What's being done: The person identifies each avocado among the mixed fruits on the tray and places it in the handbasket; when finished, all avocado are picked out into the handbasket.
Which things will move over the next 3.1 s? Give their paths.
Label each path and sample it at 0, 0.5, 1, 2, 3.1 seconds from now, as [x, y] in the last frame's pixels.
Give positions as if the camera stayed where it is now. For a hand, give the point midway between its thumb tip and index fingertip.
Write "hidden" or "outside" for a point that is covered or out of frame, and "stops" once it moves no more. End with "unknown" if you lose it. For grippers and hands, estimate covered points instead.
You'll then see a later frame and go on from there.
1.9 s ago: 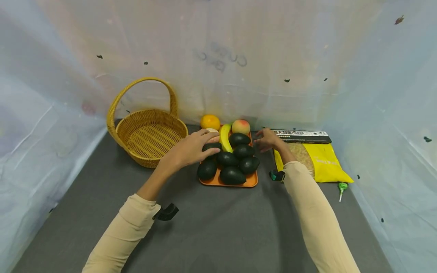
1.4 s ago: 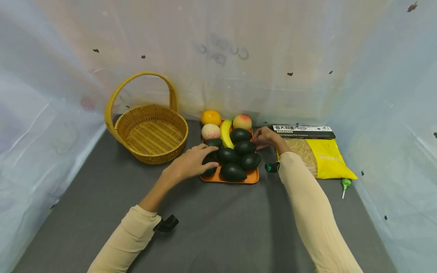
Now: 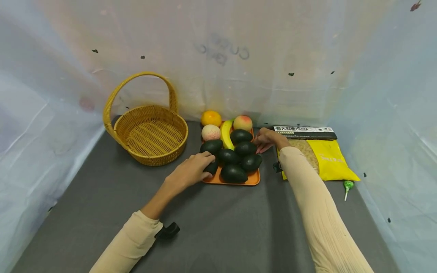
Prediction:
dark green avocado: [211, 167] [205, 156] [182, 137] [143, 124] [142, 126]
left hand: [211, 171] [204, 159] [183, 137] [144, 122] [149, 127]

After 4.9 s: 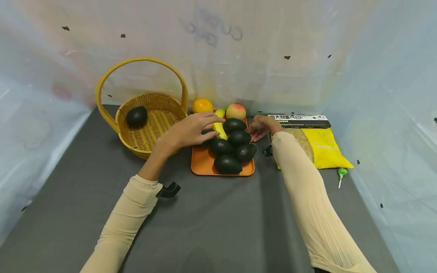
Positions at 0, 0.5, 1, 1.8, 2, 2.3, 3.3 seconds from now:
dark green avocado: [227, 165] [227, 165] [227, 165] [227, 165] [227, 164] [229, 161] [168, 102]
left hand: [219, 128] [231, 158] [227, 171] [227, 167] [226, 167] [227, 165] [169, 103]

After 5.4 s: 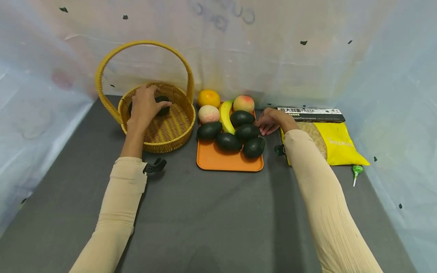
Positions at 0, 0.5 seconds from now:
left hand: [162, 97] [174, 93]

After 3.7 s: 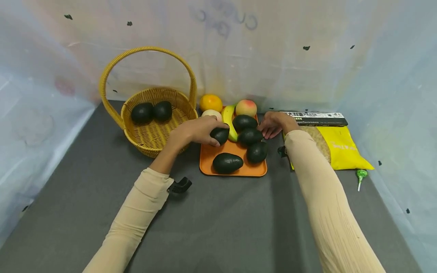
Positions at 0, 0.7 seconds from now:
dark green avocado: [218, 135] [209, 116]
left hand: [222, 138] [210, 115]

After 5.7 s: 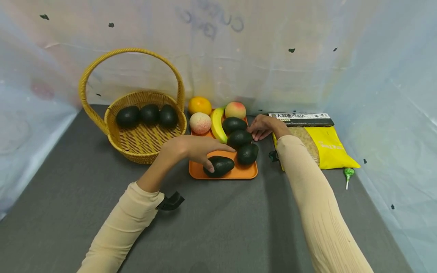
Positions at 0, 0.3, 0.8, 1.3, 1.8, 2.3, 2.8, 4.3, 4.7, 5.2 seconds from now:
dark green avocado: [218, 166] [219, 166] [220, 166] [219, 161] [209, 153] [172, 131] [138, 125] [127, 134] stops
left hand: [222, 161] [219, 166] [221, 170] [219, 165] [211, 156] [177, 132] [139, 122] [137, 113] [166, 118] [224, 133]

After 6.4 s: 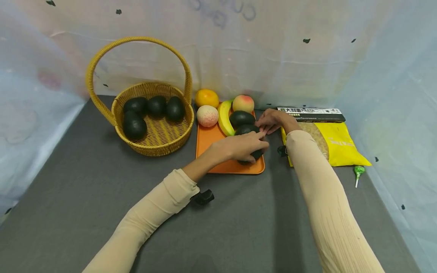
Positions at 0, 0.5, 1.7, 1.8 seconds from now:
dark green avocado: [253, 152] [252, 154] [214, 112] [202, 110]
left hand: [258, 160] [254, 162] [219, 114] [207, 111]

